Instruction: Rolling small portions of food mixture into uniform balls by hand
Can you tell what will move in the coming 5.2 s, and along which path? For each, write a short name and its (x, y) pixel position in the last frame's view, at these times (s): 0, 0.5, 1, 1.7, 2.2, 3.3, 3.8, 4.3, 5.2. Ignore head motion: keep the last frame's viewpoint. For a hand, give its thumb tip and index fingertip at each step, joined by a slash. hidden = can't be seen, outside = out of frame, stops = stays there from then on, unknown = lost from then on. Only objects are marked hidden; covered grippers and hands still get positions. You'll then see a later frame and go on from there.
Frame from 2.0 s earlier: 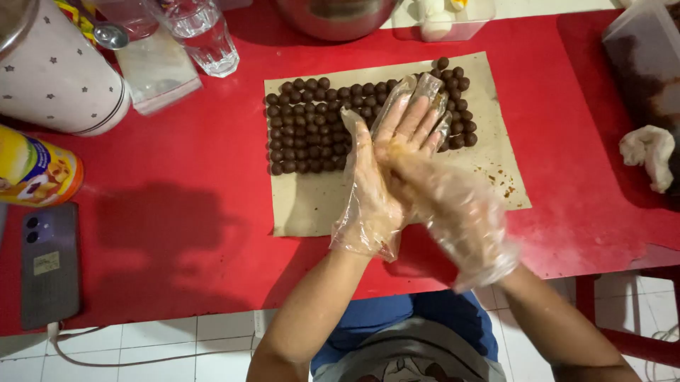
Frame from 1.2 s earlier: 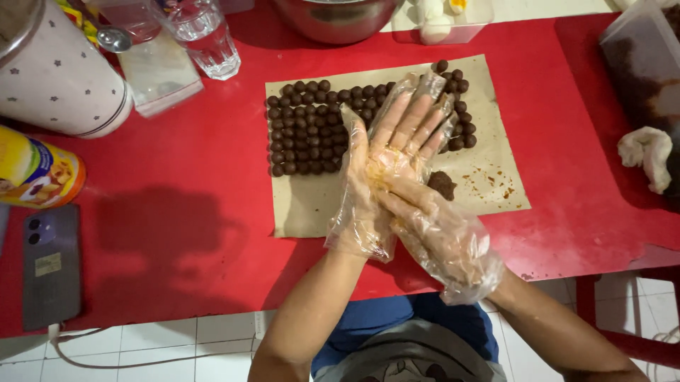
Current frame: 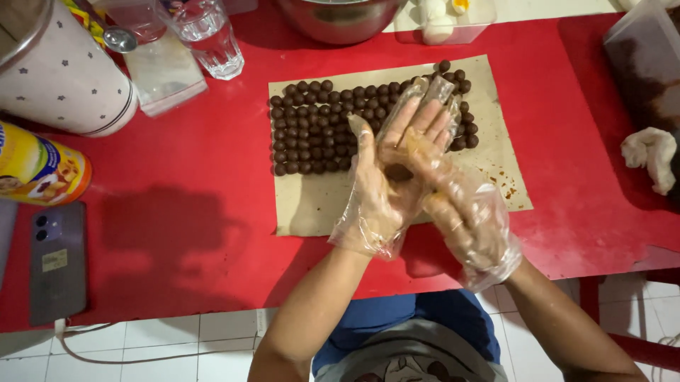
small brown mixture ball: (397, 172) hidden hidden hidden hidden hidden hidden hidden (430, 180)
left hand: (360, 120)/(419, 99) (377, 124)/(435, 108) (359, 119)/(428, 94) (345, 119)/(410, 84) (368, 122)/(431, 104) (400, 119)/(458, 96) (378, 109)/(448, 82) (395, 120)/(459, 102) (388, 123)/(449, 103)
right hand: (404, 275)/(430, 191) (411, 210)/(397, 179) (385, 225)/(389, 169) (384, 246)/(379, 184) (388, 246)/(391, 176) (413, 246)/(424, 177) (440, 260)/(431, 203) (438, 225)/(436, 179) (438, 272)/(428, 218)

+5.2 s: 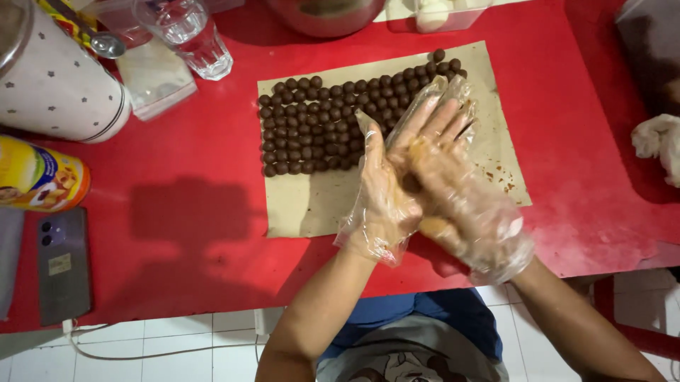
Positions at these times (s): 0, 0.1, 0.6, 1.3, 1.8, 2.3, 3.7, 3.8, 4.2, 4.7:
left hand: (370, 122)/(435, 98) (369, 124)/(434, 100) (366, 124)/(430, 96) (349, 121)/(414, 91) (364, 123)/(425, 98) (351, 124)/(423, 93) (352, 124)/(383, 85) (353, 123)/(382, 85) (355, 124)/(383, 89) (352, 124)/(382, 92)
right hand: (416, 279)/(400, 226) (413, 281)/(395, 237) (393, 245)/(377, 205) (401, 246)/(401, 191) (443, 186)/(447, 157) (401, 250)/(402, 182) (487, 86)/(490, 67) (480, 92)/(481, 73) (458, 97)/(462, 77) (458, 97)/(456, 81)

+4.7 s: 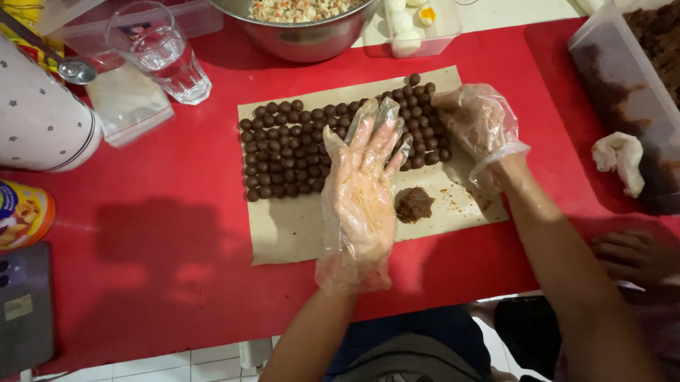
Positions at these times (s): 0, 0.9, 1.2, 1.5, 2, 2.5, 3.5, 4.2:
small brown mixture ball: hidden hidden hidden hidden hidden (453, 105) (375, 194) (365, 188)
left hand: (339, 151)/(367, 117) (348, 150)/(382, 124) (349, 150)/(382, 124) (348, 149)/(383, 124) (349, 150)/(383, 124) (344, 149)/(377, 122) (367, 155)/(376, 118) (343, 142)/(364, 119)
right hand: (436, 118)/(433, 103) (448, 105)/(443, 103) (447, 107)/(443, 104) (447, 106)/(445, 103) (446, 106)/(447, 103) (453, 107)/(453, 100) (415, 235)/(394, 170) (442, 189)/(430, 181)

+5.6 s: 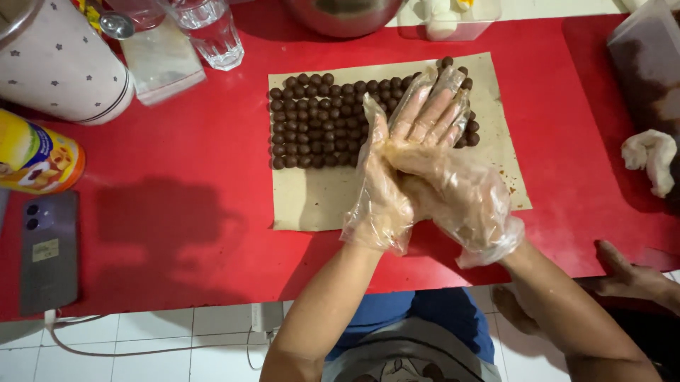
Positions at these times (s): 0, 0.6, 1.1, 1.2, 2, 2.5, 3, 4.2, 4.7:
small brown mixture ball: hidden hidden hidden hidden (402, 166) (401, 166) (400, 167) (417, 175) hidden
left hand: (370, 112)/(427, 86) (349, 111)/(406, 73) (348, 118)/(399, 80) (344, 116)/(396, 75) (357, 112)/(407, 78) (358, 115)/(412, 82) (355, 114)/(404, 78) (365, 118)/(418, 81) (345, 111)/(405, 68)
right hand: (408, 186)/(395, 161) (401, 195)/(386, 167) (398, 196)/(385, 160) (400, 211)/(388, 174) (414, 198)/(408, 148) (394, 226)/(393, 158) (439, 184)/(436, 129) (428, 205)/(421, 160) (404, 219)/(397, 146)

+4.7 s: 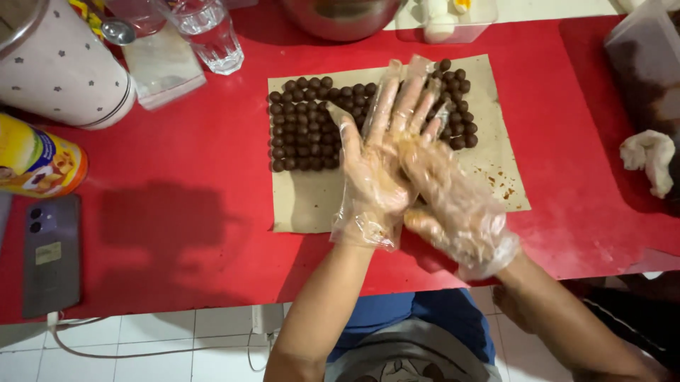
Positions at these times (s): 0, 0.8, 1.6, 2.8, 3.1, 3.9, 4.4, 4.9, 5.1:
small brown mixture ball: hidden hidden hidden hidden (408, 184) (473, 100) (472, 93) stops
left hand: (341, 115)/(400, 72) (362, 124)/(418, 86) (361, 122)/(419, 86) (354, 123)/(409, 89) (351, 129)/(379, 83) (360, 104)/(382, 65) (369, 97)/(383, 65) (366, 100)/(378, 68) (361, 99)/(380, 68)
right hand: (400, 222)/(393, 149) (399, 209)/(398, 151) (426, 212)/(408, 165) (409, 244)/(400, 171) (416, 186)/(407, 159) (481, 102)/(487, 78) (487, 92)/(495, 66) (469, 110)/(478, 78) (462, 105)/(477, 75)

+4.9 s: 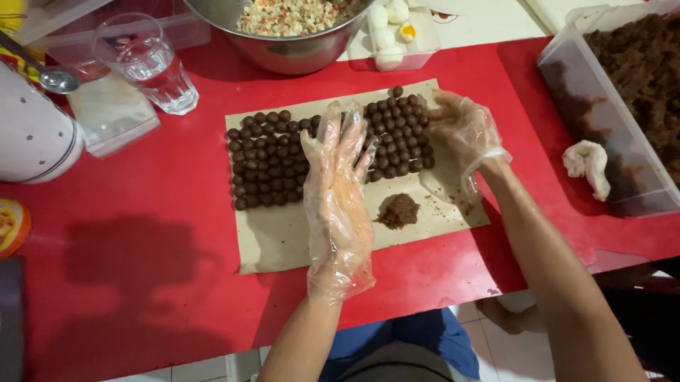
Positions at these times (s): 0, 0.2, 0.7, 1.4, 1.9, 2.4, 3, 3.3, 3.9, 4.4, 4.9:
small portion of brown mixture: hidden hidden hidden hidden hidden (438, 197) (365, 198) hidden hidden hidden hidden
left hand: (317, 146)/(331, 108) (312, 145)/(332, 108) (316, 144)/(337, 111) (322, 149)/(346, 118) (324, 152)/(346, 118) (327, 146)/(359, 119) (333, 162)/(384, 134) (342, 166)/(381, 136) (336, 159)/(380, 131) (317, 160)/(364, 126) (332, 160)/(378, 130)
right hand: (427, 132)/(432, 102) (420, 129)/(431, 99) (438, 124)/(442, 99) (409, 231)/(401, 193) (416, 223)/(405, 204) (433, 197)/(432, 183) (377, 219)/(366, 200) (376, 215)/(362, 205) (378, 229)/(363, 195) (367, 220)/(356, 197) (388, 232)/(372, 198)

